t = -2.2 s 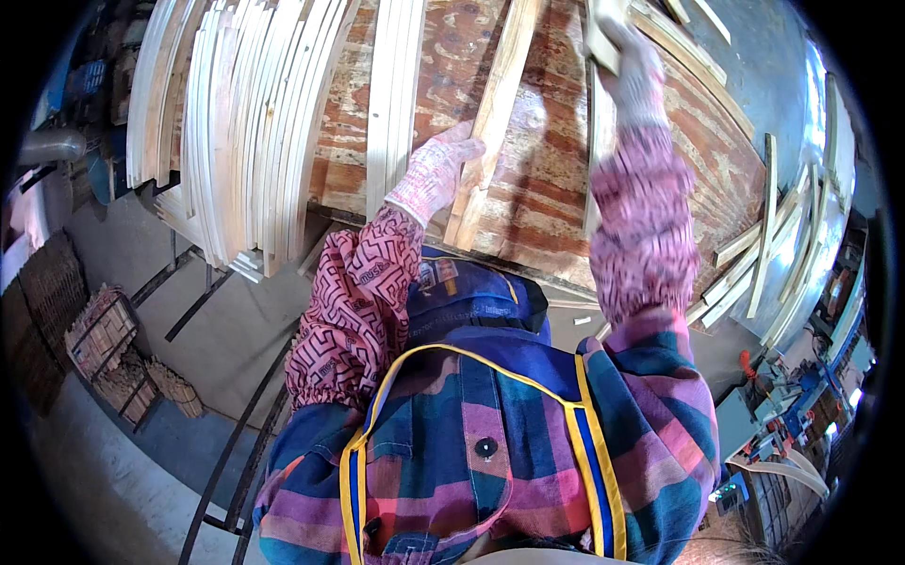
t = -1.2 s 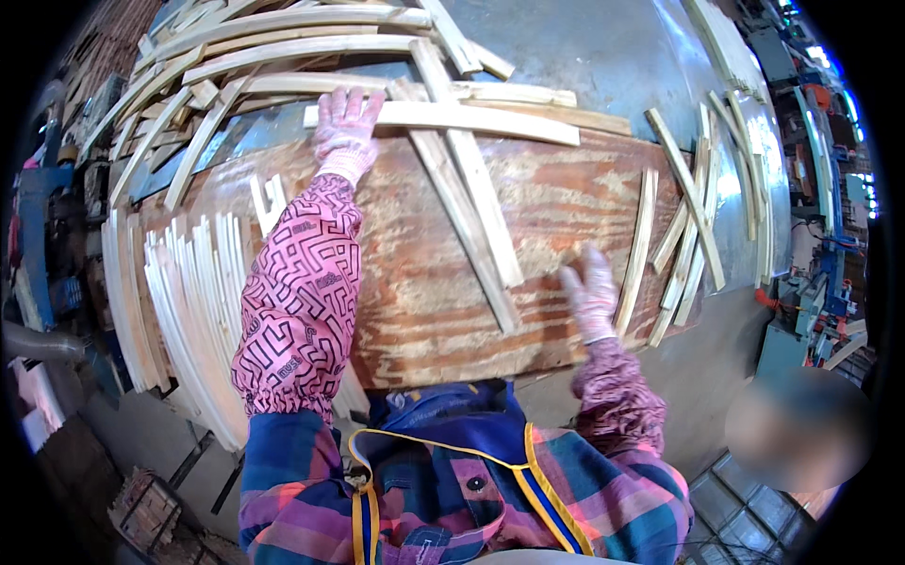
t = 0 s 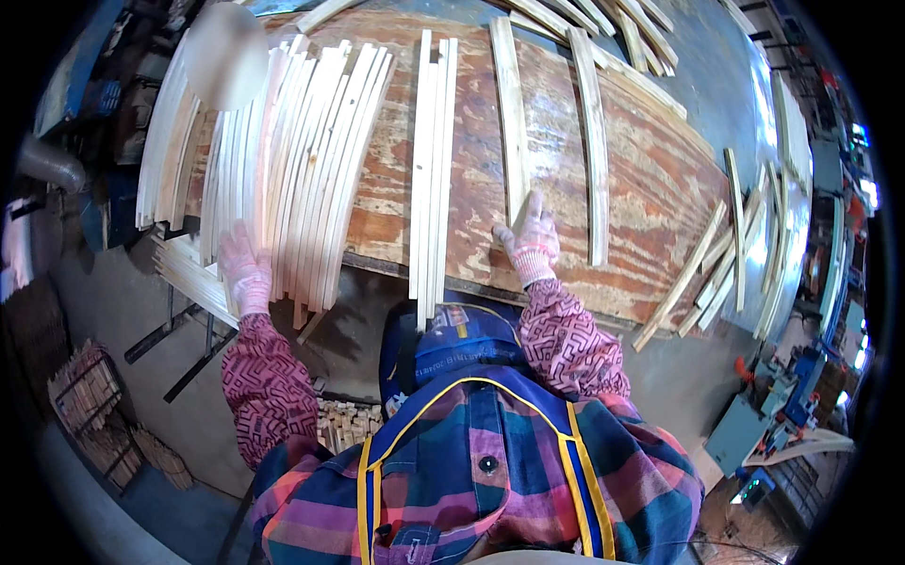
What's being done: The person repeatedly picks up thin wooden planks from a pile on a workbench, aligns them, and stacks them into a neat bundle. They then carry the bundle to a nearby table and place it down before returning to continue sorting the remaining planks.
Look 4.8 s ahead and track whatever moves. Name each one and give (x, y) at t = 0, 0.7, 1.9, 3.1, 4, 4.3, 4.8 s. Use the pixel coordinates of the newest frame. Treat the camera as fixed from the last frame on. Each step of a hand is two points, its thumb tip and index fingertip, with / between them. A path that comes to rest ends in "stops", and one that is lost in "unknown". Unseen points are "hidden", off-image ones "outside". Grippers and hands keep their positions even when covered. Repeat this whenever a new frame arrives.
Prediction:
grayish wooden plank: (512, 127) (450, 150) hidden hidden hidden hidden hidden
light tan wooden plank: hidden hidden (522, 56) (513, 142) hidden hidden hidden
pale curved wooden plank: hidden hidden hidden hidden outside (438, 3) (413, 73)
left hand: (263, 253)/(237, 223) (445, 246)/(443, 204) (499, 66)/(535, 77) (430, 189)/(426, 174) (272, 261)/(237, 234) (380, 117)/(362, 105) (441, 92)/(437, 96)
right hand: (503, 229)/(540, 196) (583, 228)/(614, 204) (575, 55)/(575, 50) (513, 223)/(523, 187) outside (511, 16)/(492, 7) (515, 7)/outside

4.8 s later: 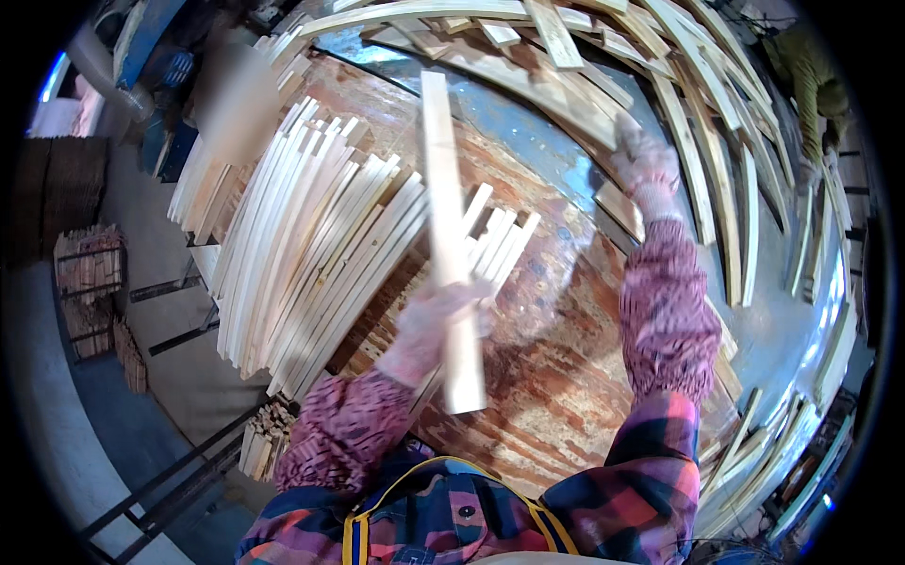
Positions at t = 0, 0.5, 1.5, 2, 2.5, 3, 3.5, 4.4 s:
pale curved wooden plank: (450, 240) (304, 237) hidden hidden hidden hidden hidden hidden
long pale wooden plank: (537, 85) (555, 288) (506, 307) stops
knotty wooden plank: (689, 289) (689, 289) (628, 346) (585, 366) (574, 376) (403, 294) (433, 302) (433, 302)
brown wooden plank: (711, 350) (711, 350) (711, 350) (698, 318) (637, 378) (637, 344) (564, 405) hidden
left hand: (464, 289)/(468, 274) (285, 311)/(255, 278) (586, 369)/(589, 356) (563, 344)/(584, 347) (540, 416)/(524, 398) (362, 349)/(349, 327) (380, 333)/(357, 295) (302, 327)/(291, 299)
right hand: (615, 162)/(626, 125) (579, 410)/(555, 405) (637, 380)/(649, 366) (694, 333)/(707, 321) (570, 387)/(570, 365) (605, 388)/(648, 371) (565, 404)/(558, 389) (399, 61)/(408, 72)

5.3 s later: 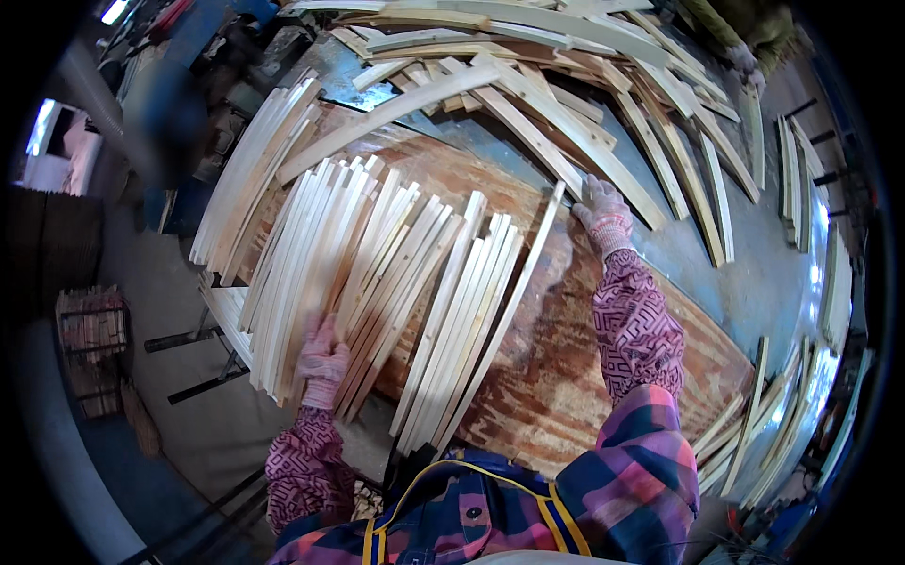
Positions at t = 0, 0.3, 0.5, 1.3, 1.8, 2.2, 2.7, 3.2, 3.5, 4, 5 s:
pale curved wooden plank: (382, 116) (382, 116) (382, 116) (382, 116) (402, 147) (434, 201) (596, 343) stops
pale wooden plank: (520, 127) (563, 149) (581, 238) (515, 320) hidden hidden hidden hidden hidden hidden hidden
pale curved wooden plank: (580, 134) (580, 134) (580, 134) (567, 132) (544, 265) (547, 268) hidden hidden hidden hidden hidden
pale wooden plank: hidden hidden hidden hidden hidden (618, 49) (602, 125) (633, 307) (493, 214) (425, 157) hidden
left hand: (343, 345)/(328, 312) (338, 324)/(320, 291) (421, 320)/(408, 284) (458, 338)/(444, 310) (407, 157)/(420, 137) (475, 201)/(473, 160) (452, 335)/(427, 308) (496, 304)/(483, 276) (497, 265)/(470, 230) (437, 149)/(437, 153) (504, 190)/(493, 184)
right hand: (576, 206)/(588, 180) (610, 210)/(610, 215) (616, 324)/(607, 329) (615, 224)/(620, 201) (545, 265)/(551, 245) (624, 84)/(630, 65) (619, 169)/(620, 155) (599, 373)/(603, 356) (495, 325)/(502, 273) (426, 182)/(433, 154) (491, 238)/(492, 215)

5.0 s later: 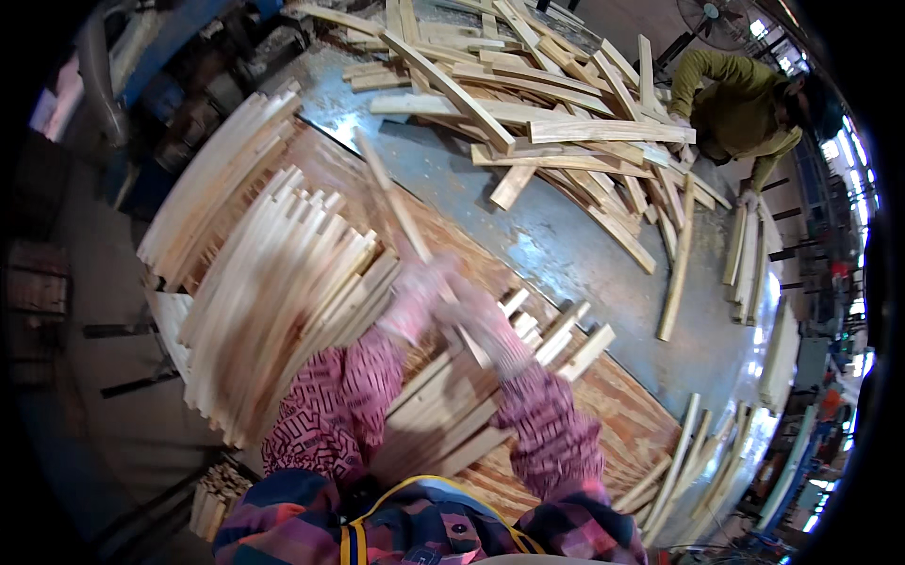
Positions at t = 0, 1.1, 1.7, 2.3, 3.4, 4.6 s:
thin tan wooden plank: (420, 247) (474, 299) (404, 323) hidden hidden hidden
curved wooden plank: (450, 88) (450, 88) (476, 210) (467, 328) (393, 368) (403, 368)
whitish wooden plank: (611, 131) (611, 131) (611, 131) (611, 131) (691, 256) (515, 458)
left hand: (460, 255)/(448, 244) (484, 317)/(482, 272) (388, 375)/(377, 339) (457, 376)/(443, 348) (338, 425)/(329, 412) (388, 397)/(375, 361)
right hand: (439, 307)/(444, 279) (523, 309)/(534, 286) (500, 273)/(503, 254) (449, 394)/(451, 395) (667, 273)/(666, 263) (475, 430)/(524, 419)

